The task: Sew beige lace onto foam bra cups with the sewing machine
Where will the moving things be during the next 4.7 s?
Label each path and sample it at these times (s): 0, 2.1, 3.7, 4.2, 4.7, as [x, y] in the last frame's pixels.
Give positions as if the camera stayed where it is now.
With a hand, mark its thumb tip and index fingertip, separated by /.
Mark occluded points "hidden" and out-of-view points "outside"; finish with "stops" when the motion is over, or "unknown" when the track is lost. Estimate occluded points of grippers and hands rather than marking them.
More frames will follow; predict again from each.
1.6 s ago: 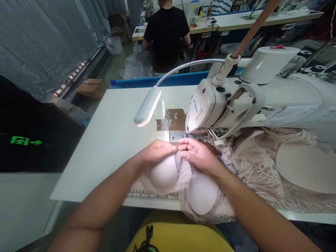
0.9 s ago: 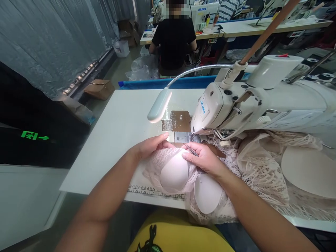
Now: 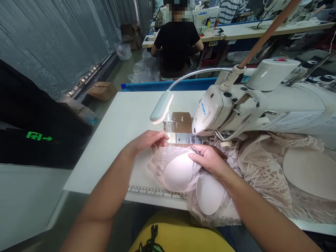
joined pair of beige lace bra cups: [193, 180] [191, 170] [140, 121] stops
small black thread snips: [195, 150] hidden hidden outside outside

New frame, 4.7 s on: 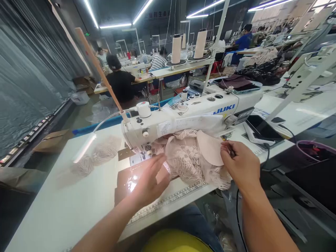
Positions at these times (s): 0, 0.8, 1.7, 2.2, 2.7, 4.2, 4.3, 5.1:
small black thread snips: [231, 151] [211, 163] [151, 180] [116, 207] [159, 177] hidden hidden [165, 177]
foam bra cup with beige lace: [177, 155] [185, 180] [135, 204] [108, 218] [97, 219] [63, 215] stops
foam bra cup with beige lace: hidden hidden hidden hidden hidden [150, 184] [129, 212] [132, 237]
left hand: [169, 176]/[168, 157] [189, 220]/[183, 212] unknown
right hand: [223, 150]/[221, 146] [202, 159]/[197, 156] [153, 185]/[144, 183] [116, 211]/[118, 214] [157, 184]/[156, 178] [135, 238]/[136, 245] [135, 238]/[136, 245] [123, 229]/[129, 229]

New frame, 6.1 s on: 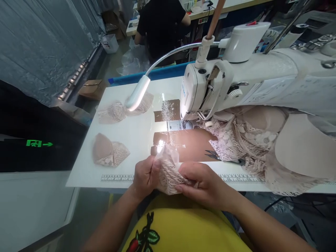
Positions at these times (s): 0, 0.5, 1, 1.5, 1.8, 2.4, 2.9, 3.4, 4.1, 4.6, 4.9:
foam bra cup with beige lace: [170, 172] [167, 176] [167, 179] [170, 179] [173, 167] [179, 170] [170, 185] [170, 186] [171, 186] [174, 188] [174, 188]
left hand: [159, 162]/[157, 172] [156, 162]/[154, 174] [152, 162]/[155, 173] [159, 163]/[161, 176] [138, 155]/[160, 157] [154, 202]/[159, 191] [164, 185]/[167, 175] [165, 193]/[169, 177] [167, 178]/[166, 179] [173, 181]/[165, 179] [178, 180]/[177, 179]
right hand: [177, 186]/[184, 188] [180, 186]/[182, 187] [181, 189]/[180, 188] [180, 176]/[179, 179] [187, 165]/[185, 168] [181, 168]/[186, 167] [175, 178]/[176, 179] [170, 179]/[178, 183] [171, 174]/[174, 180] [173, 174]/[175, 178] [180, 175]/[184, 179]

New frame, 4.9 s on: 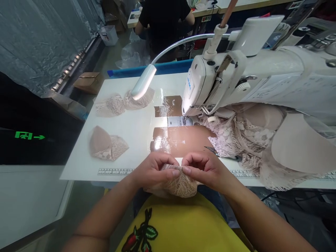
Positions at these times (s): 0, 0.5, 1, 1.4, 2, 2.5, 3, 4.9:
foam bra cup with beige lace: [107, 145] [107, 145] [107, 145] [107, 145] [107, 145] [107, 145] [107, 145] [140, 179]
foam bra cup with beige lace: [176, 181] [157, 136] [168, 127] [168, 132] [169, 123] [167, 123] [143, 140] [151, 141]
left hand: [180, 173]/[178, 173] [152, 127]/[148, 133] [188, 139]/[184, 142] [183, 133]/[186, 130] [182, 126]/[186, 124] [180, 126]/[182, 118] [133, 131]/[133, 124] [129, 169]/[132, 173]
right hand: [182, 168]/[185, 172] [200, 145]/[197, 145] [195, 135]/[187, 137] [196, 135]/[185, 132] [193, 131]/[185, 128] [194, 132]/[184, 127] [192, 132]/[185, 127] [198, 210]/[164, 152]

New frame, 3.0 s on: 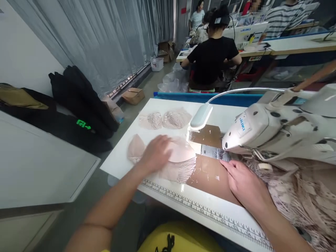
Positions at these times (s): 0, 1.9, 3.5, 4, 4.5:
foam bra cup with beige lace: [138, 150] [168, 199] [211, 240] outside [175, 209]
foam bra cup with beige lace: [176, 160] [192, 166] [192, 166] [176, 157] [133, 154]
left hand: [169, 148]/[169, 142] [165, 185]/[163, 189] [190, 199]/[179, 193] [178, 168]/[178, 157] [168, 207]/[174, 174]
right hand: [230, 170]/[221, 161] outside/[204, 183] outside unknown

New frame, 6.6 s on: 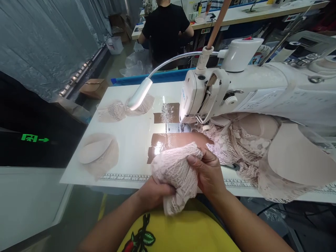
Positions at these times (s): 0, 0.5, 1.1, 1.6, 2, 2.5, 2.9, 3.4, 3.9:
foam bra cup with beige lace: [176, 175] [168, 189] [176, 187] [180, 187] [178, 186] [152, 127] [165, 134] [165, 134] [164, 131]
left hand: [176, 191]/[183, 175] [170, 190]/[171, 158] [176, 176]/[176, 174] [177, 171]/[179, 175] [175, 163]/[173, 170] [166, 133]/[164, 139] [186, 149]/[181, 154] [180, 136]/[183, 133] [179, 134]/[183, 129]
right hand: [189, 157]/[195, 160] [174, 182]/[174, 184] [178, 167]/[182, 175] [179, 167]/[181, 171] [182, 164]/[184, 168] [196, 146]/[193, 148] [190, 145]/[183, 146] [192, 140]/[183, 135] [193, 141]/[182, 136]

